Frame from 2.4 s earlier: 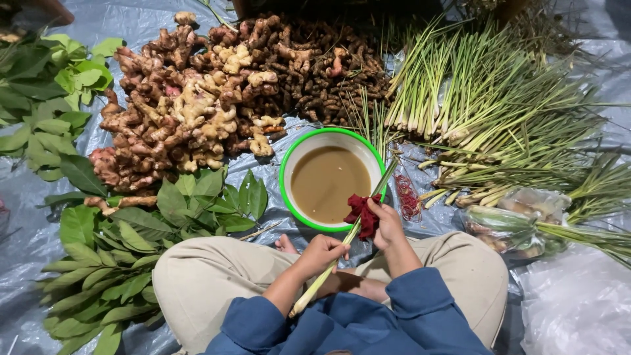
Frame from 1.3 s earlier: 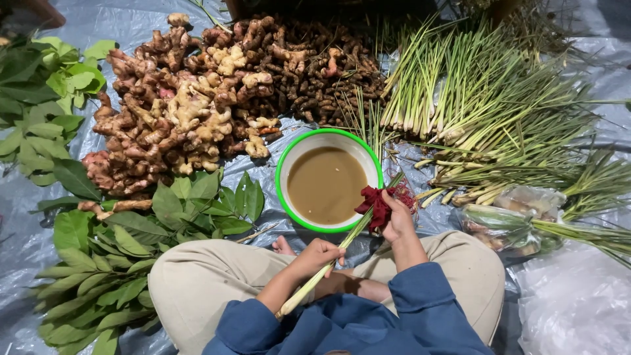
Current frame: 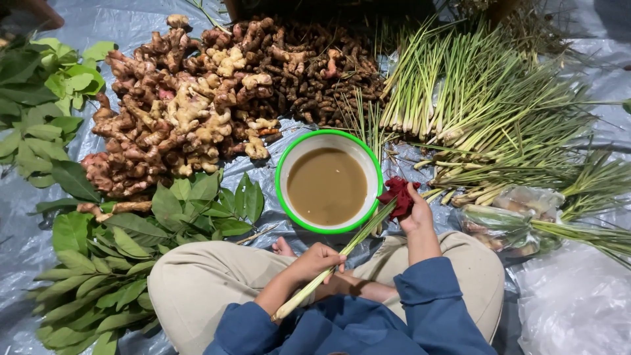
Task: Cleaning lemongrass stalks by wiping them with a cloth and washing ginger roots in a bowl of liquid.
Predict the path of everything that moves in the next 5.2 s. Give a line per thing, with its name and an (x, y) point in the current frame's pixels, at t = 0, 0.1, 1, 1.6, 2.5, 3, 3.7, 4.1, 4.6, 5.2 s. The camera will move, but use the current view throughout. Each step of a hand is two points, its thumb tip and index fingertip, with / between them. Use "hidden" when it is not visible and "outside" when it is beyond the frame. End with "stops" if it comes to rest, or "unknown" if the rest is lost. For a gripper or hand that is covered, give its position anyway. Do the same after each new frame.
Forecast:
lemongrass stalk: (344, 253) (344, 254) (340, 247) (321, 222) (327, 227) (328, 229) (333, 237) (333, 236) (335, 234) (338, 233)
dark red cloth: (397, 197) (399, 197) (417, 194) (361, 208) (339, 224) (335, 226) (337, 230) (338, 228) (341, 227) (344, 225)
left hand: (344, 259)/(340, 272) (344, 260)/(340, 272) (339, 253)/(337, 266) (324, 229)/(327, 239) (329, 232)/(331, 242) (329, 237)/(329, 249) (335, 241)/(336, 253) stops
right hand: (412, 182)/(403, 182) (413, 182)/(405, 182) (440, 181)/(429, 182) (380, 188)/(363, 192) (357, 199)/(338, 211) (347, 215)/(334, 220) (340, 224)/(337, 226) (339, 217)/(340, 220) (343, 213)/(344, 218) (345, 210)/(348, 215)

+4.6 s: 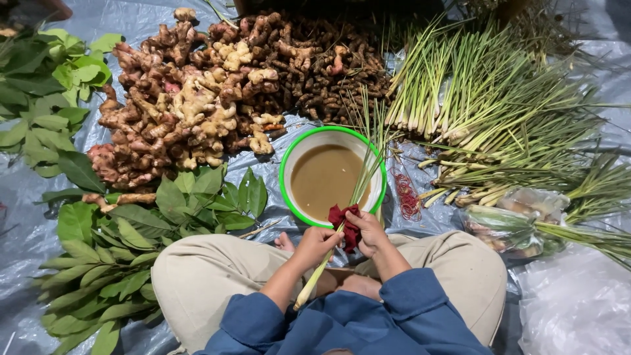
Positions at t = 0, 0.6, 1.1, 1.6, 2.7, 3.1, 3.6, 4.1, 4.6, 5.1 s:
lemongrass stalk: (339, 231) (341, 230) (345, 232) (346, 236) (347, 241) (347, 245) (345, 249) stops
dark red cloth: (345, 224) (348, 222) (356, 217) (365, 211) (381, 202) (389, 200) (399, 195) (403, 194) (406, 193) (410, 191)
left hand: (341, 236)/(338, 249) (340, 237)/(339, 250) (343, 241)/(340, 254) (343, 246)/(340, 258) (345, 247)/(342, 260) (346, 248)/(342, 262) (346, 252)/(342, 265) stops
right hand: (347, 210)/(348, 215) (350, 208)/(352, 212) (358, 201)/(358, 203) (369, 197)/(367, 197) (385, 188)/(381, 189) (397, 183)/(390, 184) (411, 181)/(405, 181) (415, 179)/(409, 180) (418, 178)/(412, 180) (425, 178)/(417, 180)

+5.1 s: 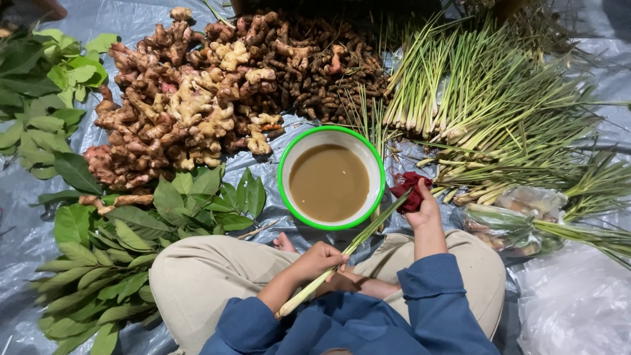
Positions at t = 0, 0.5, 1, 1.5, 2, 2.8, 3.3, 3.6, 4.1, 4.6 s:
lemongrass stalk: (346, 252) (340, 240) (325, 221) (324, 219) (331, 224) (333, 228) (334, 229) (334, 230) (336, 232) (339, 230)
dark red cloth: (409, 191) (426, 189) (364, 206) (343, 220) (335, 221) (335, 225) (337, 225) (338, 227) (342, 226) (345, 223)
left hand: (346, 257)/(341, 270) (338, 245)/(337, 259) (327, 227)/(332, 235) (326, 225)/(323, 242) (333, 232)/(327, 247) (336, 236)/(328, 250) (336, 237)/(328, 252) (334, 236)/(330, 249) (337, 234)/(336, 248) (340, 235)/(339, 248)
right hand: (424, 179)/(416, 180) (456, 178)/(439, 175) (390, 187)/(367, 187) (364, 202)/(343, 201) (350, 208)/(334, 207) (338, 221)/(338, 215) (341, 222)/(338, 217) (340, 221)/(340, 217) (343, 217)/(342, 219) (349, 211)/(345, 215)

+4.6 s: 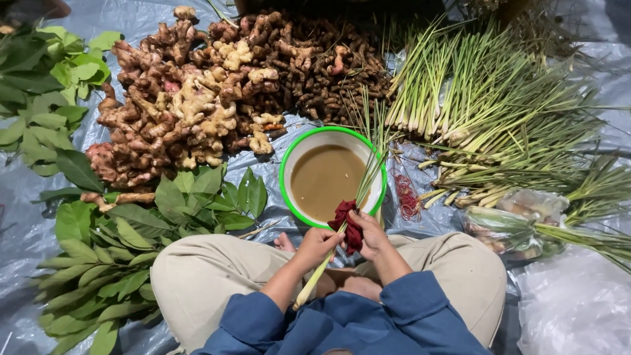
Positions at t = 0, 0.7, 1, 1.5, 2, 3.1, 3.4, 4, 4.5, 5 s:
lemongrass stalk: (341, 230) (345, 233) (346, 235) (348, 240) (350, 243) (352, 249) (352, 249) (353, 249) (327, 223) (264, 204)
dark red cloth: (347, 223) (358, 216) (365, 212) (382, 205) (390, 199) (405, 195) (407, 194) (411, 193) (432, 193) (400, 192)
left hand: (341, 235)/(340, 248) (343, 241)/(341, 254) (344, 244)/(341, 257) (345, 249)/(343, 260) (349, 249)/(347, 263) (351, 254)/(349, 266) (350, 254)/(349, 267) (351, 255)/(349, 267) (331, 222)/(334, 230) (287, 193)/(278, 185)
right hand: (351, 211)/(347, 214) (364, 201)/(361, 205) (371, 196)/(368, 200) (389, 191)/(386, 196) (398, 187)/(391, 189) (418, 182)/(410, 182) (420, 182)/(411, 183) (425, 181)/(417, 182) (449, 183)/(438, 184) (420, 179)/(405, 180)

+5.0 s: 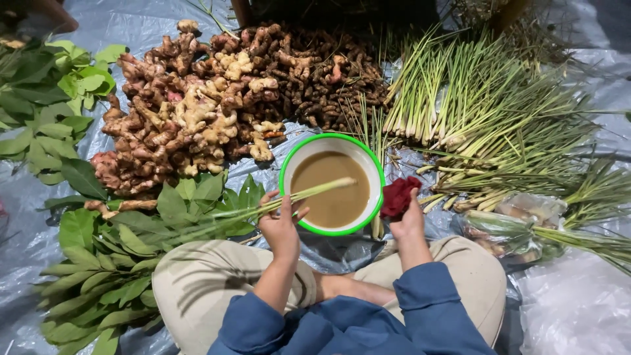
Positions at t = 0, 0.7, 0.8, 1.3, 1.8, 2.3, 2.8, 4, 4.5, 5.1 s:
lemongrass stalk: (264, 208) (316, 246) (320, 249) (339, 242) (330, 255) (327, 265) (328, 269) (330, 276) (330, 280) (326, 271)
dark red cloth: (398, 196) (356, 214) (358, 215) (371, 213) (348, 227) (348, 230) (357, 223) (375, 213) (389, 207) (382, 205)
left hand: (287, 198)/(278, 190) (353, 210)/(345, 216) (360, 212)/(350, 218) (352, 224)/(359, 218) (343, 231)/(343, 242) (339, 247)/(338, 258) (341, 245)/(339, 256) (346, 254)/(343, 265) (346, 259)/(343, 269) (337, 251)/(336, 262)
right hand: (418, 184)/(403, 185) (370, 207)/(354, 209) (369, 207)/(355, 210) (381, 197)/(373, 209) (349, 215)/(347, 221) (346, 217)/(345, 221) (359, 206)/(355, 211) (381, 198)/(377, 202) (393, 194)/(393, 194) (390, 196)/(387, 195)

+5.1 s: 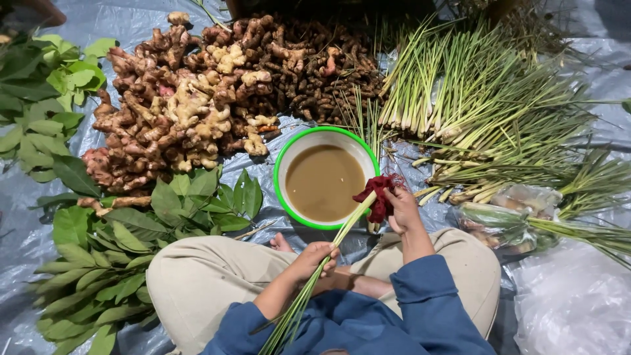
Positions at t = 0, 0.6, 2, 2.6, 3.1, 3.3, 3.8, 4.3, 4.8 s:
lemongrass stalk: (323, 264) (330, 269) (324, 265) (321, 261) (318, 253) (315, 253) (319, 255) (321, 256) (325, 258)
dark red cloth: (379, 197) (383, 199) (363, 202) (370, 202) (353, 209) (345, 212) (348, 210) (344, 209) (349, 226)
left hand: (334, 244)/(333, 255) (344, 254)/(343, 259) (333, 236)/(349, 239) (331, 233)/(338, 238) (323, 227)/(332, 231) (320, 226)/(329, 230) (324, 228)/(333, 233) (327, 229)/(336, 235) (332, 235)/(339, 243)
right hand: (387, 188)/(384, 187) (385, 187)/(385, 189) (381, 187)/(363, 189) (392, 189)/(379, 188) (372, 193)/(362, 196) (359, 203)/(346, 208) (365, 203)/(353, 206) (361, 204)/(348, 202) (349, 211)/(355, 201)

